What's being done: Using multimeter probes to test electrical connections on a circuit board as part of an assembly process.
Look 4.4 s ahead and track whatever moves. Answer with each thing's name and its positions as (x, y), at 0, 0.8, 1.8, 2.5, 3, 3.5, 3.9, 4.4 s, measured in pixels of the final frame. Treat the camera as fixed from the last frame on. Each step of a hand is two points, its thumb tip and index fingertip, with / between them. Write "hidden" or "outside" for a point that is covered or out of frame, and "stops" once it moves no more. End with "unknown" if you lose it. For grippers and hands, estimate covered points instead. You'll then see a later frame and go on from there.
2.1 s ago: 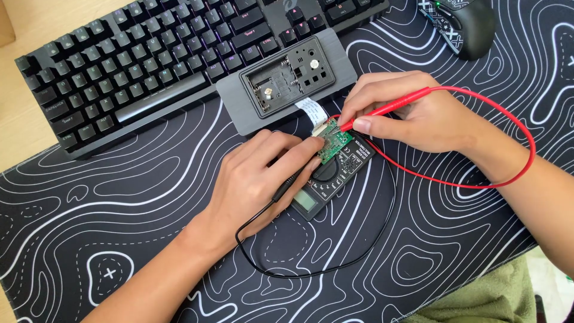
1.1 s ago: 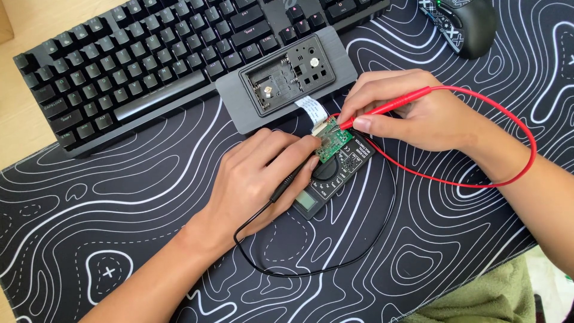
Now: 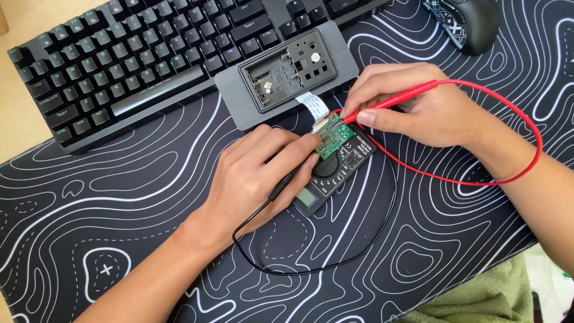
red multimeter probe: (389, 102) (387, 104) (393, 97) (388, 102) (393, 95) (395, 92) (393, 96) (386, 103)

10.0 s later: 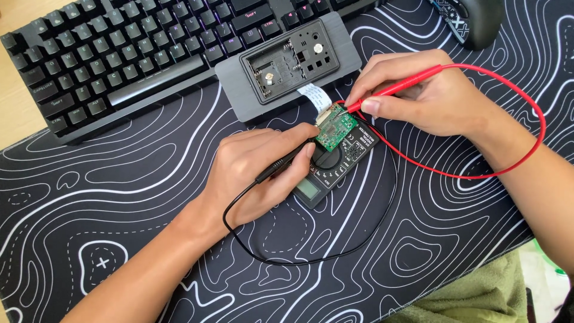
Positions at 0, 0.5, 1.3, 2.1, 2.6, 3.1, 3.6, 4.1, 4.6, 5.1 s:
black multimeter probe: (283, 161) (286, 158) (280, 151) stops
left hand: (312, 147)/(316, 133) (313, 147)/(318, 127) (311, 145)/(319, 124) (312, 145)/(318, 123) (315, 149)/(323, 125) stops

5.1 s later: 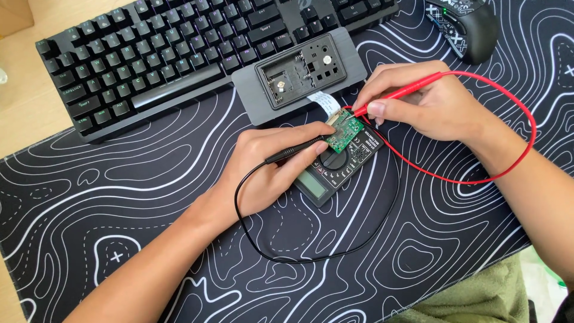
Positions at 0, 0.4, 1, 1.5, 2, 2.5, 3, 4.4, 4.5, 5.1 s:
black multimeter probe: (293, 150) (293, 150) (290, 151) (292, 152) (290, 153) (288, 153) (284, 154) (294, 176) (297, 176) (301, 175)
left hand: (323, 149)/(332, 129) (323, 148)/(332, 128) (320, 147)/(329, 128) (322, 149)/(329, 128) (320, 147)/(328, 129) (319, 147)/(325, 130) (317, 147)/(324, 135) (322, 141)/(328, 128) (324, 139)/(329, 125) (327, 136)/(330, 126)

